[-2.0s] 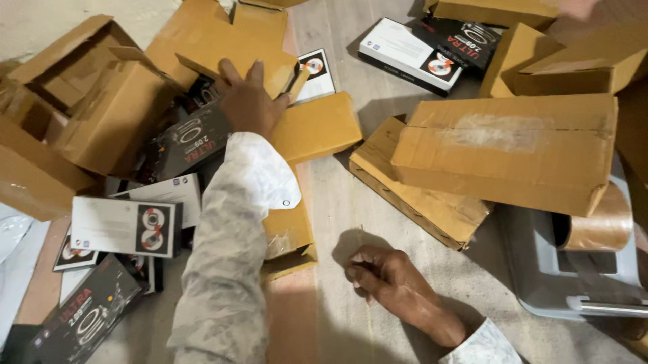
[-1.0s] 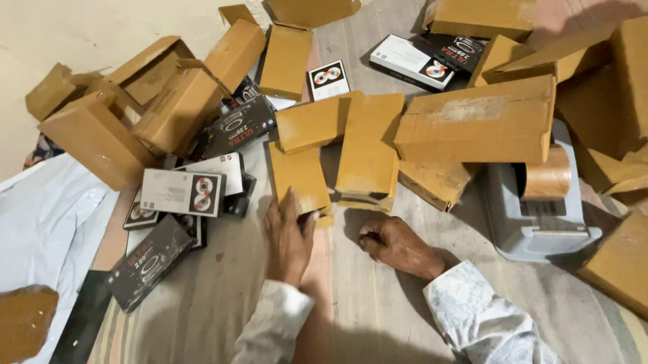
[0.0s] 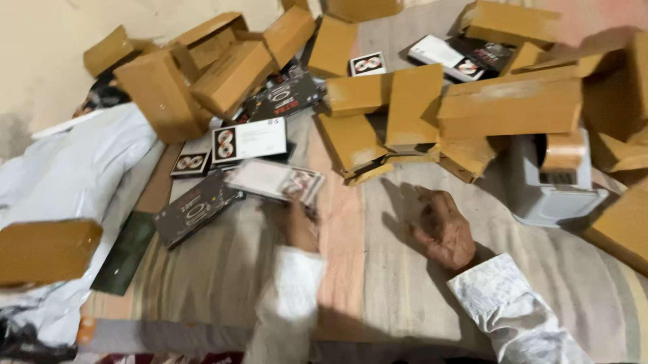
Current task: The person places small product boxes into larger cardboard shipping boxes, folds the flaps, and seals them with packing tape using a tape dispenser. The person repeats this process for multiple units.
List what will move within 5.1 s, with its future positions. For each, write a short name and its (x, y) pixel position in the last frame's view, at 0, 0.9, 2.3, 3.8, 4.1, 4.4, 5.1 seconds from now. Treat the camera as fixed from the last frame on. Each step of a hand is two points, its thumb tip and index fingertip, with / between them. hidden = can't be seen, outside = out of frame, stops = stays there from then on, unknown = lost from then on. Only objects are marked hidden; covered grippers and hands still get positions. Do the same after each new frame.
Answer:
small brown cardboard shipping box: (415, 108) (423, 111) (392, 228) (370, 229) (366, 230) (363, 226) (430, 224)
black and white smartwatch box: (275, 182) (411, 223) hidden (552, 244) (492, 239) (509, 248) (447, 217)
left hand: (301, 191)/(304, 197) (414, 107)/(400, 101) (419, 219)/(439, 192) (404, 200)/(406, 191) (413, 203)/(409, 193) (415, 202)/(414, 197) (398, 176)/(415, 177)
right hand: (415, 230)/(420, 196) (411, 253)/(427, 206) (450, 203)/(433, 208) (604, 263)/(621, 257) (550, 260)/(563, 248) (569, 265)/(579, 242) (478, 233)/(517, 163)

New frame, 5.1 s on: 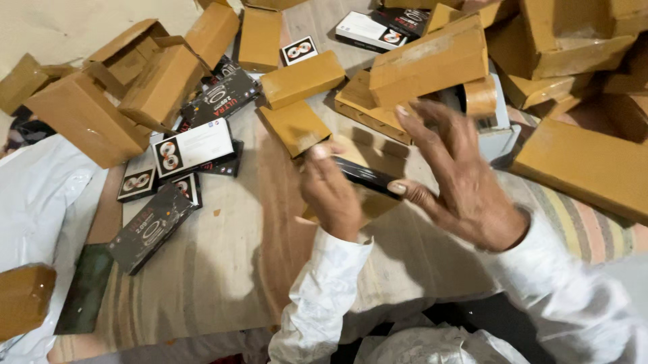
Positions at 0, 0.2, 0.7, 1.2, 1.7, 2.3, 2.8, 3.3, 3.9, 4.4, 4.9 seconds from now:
small brown cardboard shipping box: (356, 187) (353, 178) (369, 177) (371, 180) (368, 182) (360, 176) (356, 196) stops
black and white smartwatch box: (362, 175) (348, 173) (367, 160) (372, 163) hidden hidden hidden hidden hidden hidden hidden
left hand: (318, 149)/(340, 148) (293, 158)/(319, 152) (339, 157)/(328, 133) (340, 148)/(350, 138) (360, 170)/(352, 148) (383, 214)/(401, 149) (386, 231)/(404, 171) (386, 228)/(398, 171) (278, 187)/(278, 179) (287, 197)/(287, 191) (410, 206)/(415, 194)
right hand: (397, 185)/(406, 114) (383, 210)/(394, 146) (403, 164)/(403, 139) (398, 152)/(389, 143) (398, 174)/(386, 154) (418, 177)/(423, 169) (405, 190)/(409, 178) (400, 195)/(406, 176) (400, 193)/(404, 173) (420, 181)/(424, 162) (519, 115)/(528, 116)

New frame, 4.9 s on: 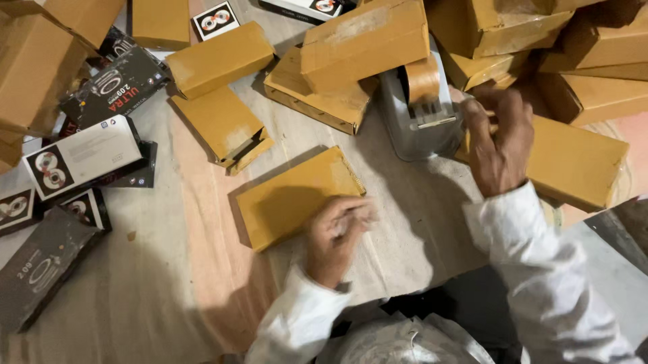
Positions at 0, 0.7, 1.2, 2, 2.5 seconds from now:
left hand: (360, 214)/(365, 199) (417, 163)/(431, 146) (406, 154)/(418, 147) (424, 144)/(424, 157) (435, 146)/(439, 155)
right hand: (469, 104)/(477, 104) (460, 94)/(474, 76) (449, 139)/(453, 147) (447, 147)/(448, 155) (441, 155)/(439, 162)

